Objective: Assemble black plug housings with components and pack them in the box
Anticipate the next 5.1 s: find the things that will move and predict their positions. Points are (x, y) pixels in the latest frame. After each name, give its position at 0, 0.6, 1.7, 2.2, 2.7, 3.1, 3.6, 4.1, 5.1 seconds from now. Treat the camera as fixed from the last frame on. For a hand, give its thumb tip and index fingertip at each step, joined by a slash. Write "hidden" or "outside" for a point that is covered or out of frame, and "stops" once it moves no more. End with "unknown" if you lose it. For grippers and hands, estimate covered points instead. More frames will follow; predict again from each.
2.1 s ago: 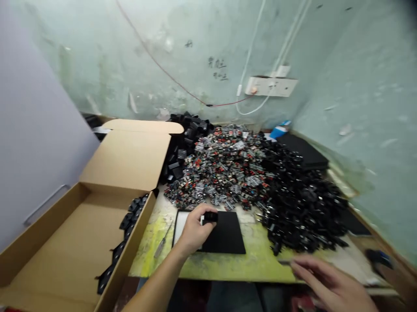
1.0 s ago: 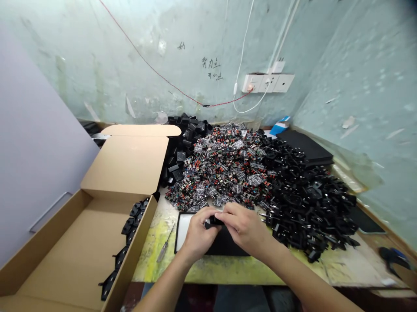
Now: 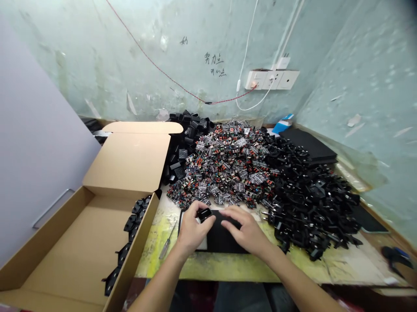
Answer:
black plastic plug housing: (204, 215) (203, 220) (194, 210) (209, 215) (207, 213) (205, 212) (210, 217) (213, 222) (212, 223)
small circuit board: hidden hidden (224, 208) (223, 215) (223, 213) (222, 209) (227, 212) (225, 220) (221, 222)
left hand: (210, 216)/(209, 211) (208, 224)/(210, 222) (204, 210)/(205, 210) (217, 215)/(222, 217) (218, 215)/(223, 217) (214, 214)/(206, 191) (220, 226)/(213, 197) (229, 229)/(225, 212) (226, 231)/(226, 214)
right hand: (224, 222)/(218, 213) (218, 229)/(213, 215) (230, 205)/(220, 200) (227, 213)/(219, 204) (225, 213)/(218, 203) (228, 212)/(221, 199) (231, 219)/(228, 201) (230, 228)/(227, 210) (228, 229)/(222, 212)

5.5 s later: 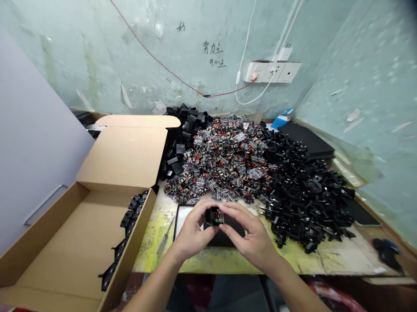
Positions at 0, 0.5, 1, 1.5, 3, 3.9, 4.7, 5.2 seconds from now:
black plastic plug housing: (211, 217) (214, 212) (217, 208) (219, 213) (214, 225) (209, 213) (211, 223) (212, 221)
small circuit board: (218, 217) (219, 216) (221, 214) (222, 213) (224, 225) (239, 210) (226, 222) (234, 225)
left hand: (221, 226)/(222, 207) (219, 216)/(223, 205) (221, 209)/(226, 202) (217, 209)/(225, 200) (224, 240)/(228, 215) (217, 226)/(219, 207) (234, 233)/(226, 222) (229, 248)/(223, 215)
right hand: (224, 224)/(218, 208) (223, 224)/(219, 206) (224, 221)/(221, 201) (224, 223)/(223, 204) (226, 236)/(225, 218) (242, 224)/(239, 206) (233, 234)/(232, 221) (234, 235)/(236, 218)

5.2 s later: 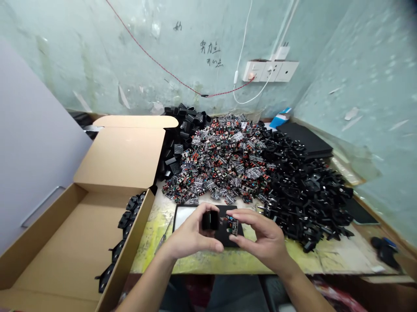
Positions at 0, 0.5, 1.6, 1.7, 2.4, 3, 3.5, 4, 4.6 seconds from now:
black plastic plug housing: (210, 221) (212, 224) (211, 226) (211, 225) (213, 223) (216, 217) (218, 219) (217, 213) (221, 221)
small circuit board: (231, 225) (224, 227) (220, 226) (220, 225) (220, 225) (220, 222) stops
left hand: (227, 249)/(220, 215) (228, 241)/(225, 216) (229, 240)/(225, 217) (229, 240)/(225, 217) (226, 236)/(226, 216) (220, 217)/(225, 212) (214, 213)/(221, 205) (219, 212)/(223, 203) (219, 213)/(224, 204)
right hand: (232, 235)/(233, 218) (228, 236)/(225, 218) (227, 234)/(222, 217) (227, 233)/(222, 218) (226, 232)/(219, 218) (221, 227)/(214, 209) (219, 228)/(218, 212) (221, 226)/(216, 210) (224, 229)/(223, 211)

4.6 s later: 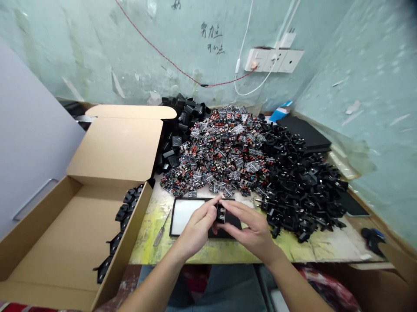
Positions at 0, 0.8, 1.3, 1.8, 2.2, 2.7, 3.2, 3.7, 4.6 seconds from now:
black plastic plug housing: (219, 214) (220, 215) (217, 209) (213, 212) (210, 213) (206, 213) (203, 214) (202, 217) (205, 218)
left hand: (217, 206)/(222, 197) (219, 208)/(223, 198) (218, 212)/(219, 197) (221, 225)/(217, 196) (215, 224)/(219, 204) (208, 221)/(211, 205) (226, 223)/(212, 211) (224, 221)/(217, 219) (222, 235)/(213, 209)
right hand: (223, 222)/(221, 203) (224, 223)/(223, 206) (221, 219)/(218, 203) (222, 222)/(218, 205) (221, 220)/(216, 210) (231, 218)/(228, 215) (230, 217)/(227, 210) (229, 224)/(225, 217) (226, 222)/(227, 206)

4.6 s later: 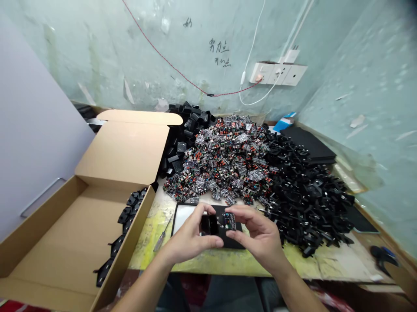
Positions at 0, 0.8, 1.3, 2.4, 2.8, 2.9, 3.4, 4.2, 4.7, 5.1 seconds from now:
black plastic plug housing: (208, 224) (212, 223) (212, 223) (213, 222) (214, 222) (214, 222) (213, 221) (212, 219) (213, 214) (205, 204)
small circuit board: (228, 222) (230, 225) (223, 225) (222, 222) (222, 223) (222, 223) (221, 223) (216, 218) stops
left hand: (224, 243)/(216, 216) (227, 239)/(222, 215) (228, 239)/(222, 214) (227, 235)/(224, 215) (228, 235)/(224, 215) (228, 234)/(224, 214) (227, 232)/(223, 214) (220, 221)/(225, 212) (217, 215)/(221, 205) (209, 201)/(210, 196)
right hand: (229, 230)/(231, 213) (231, 234)/(233, 217) (228, 233)/(226, 220) (230, 227)/(222, 215) (231, 227)/(223, 216) (231, 227)/(223, 216) (228, 227)/(221, 216) (220, 228)/(217, 214) (220, 226)/(217, 207) (274, 237)/(260, 226)

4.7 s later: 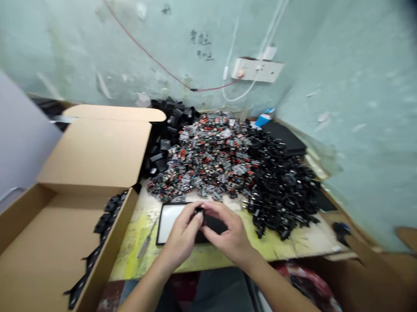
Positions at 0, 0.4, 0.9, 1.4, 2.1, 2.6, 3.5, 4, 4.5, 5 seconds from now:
black plastic plug housing: (199, 213) (191, 204) (203, 213) (195, 217) (192, 219) (193, 217) (196, 217) (196, 218) (198, 217) (198, 213)
black plug cap with metal pins: hidden (262, 227) (243, 219) (204, 213) (201, 216) (200, 216) (203, 216) (204, 216) (205, 215) (202, 210)
left hand: (202, 213)/(206, 203) (194, 201)/(196, 195) (201, 207)/(206, 205) (196, 214)/(196, 210) (190, 213)/(194, 210) (195, 211)/(198, 208) (191, 209)/(198, 210) (208, 217)/(202, 211) (208, 212)/(202, 210) (194, 195)/(202, 205)
right hand: (205, 225)/(202, 206) (257, 228)/(244, 219) (243, 221)/(242, 223) (206, 216)/(204, 203) (201, 226)/(202, 207) (200, 226)/(197, 205) (201, 226)/(201, 207) (208, 222)/(201, 207) (209, 220)/(203, 206) (199, 225)/(203, 204)

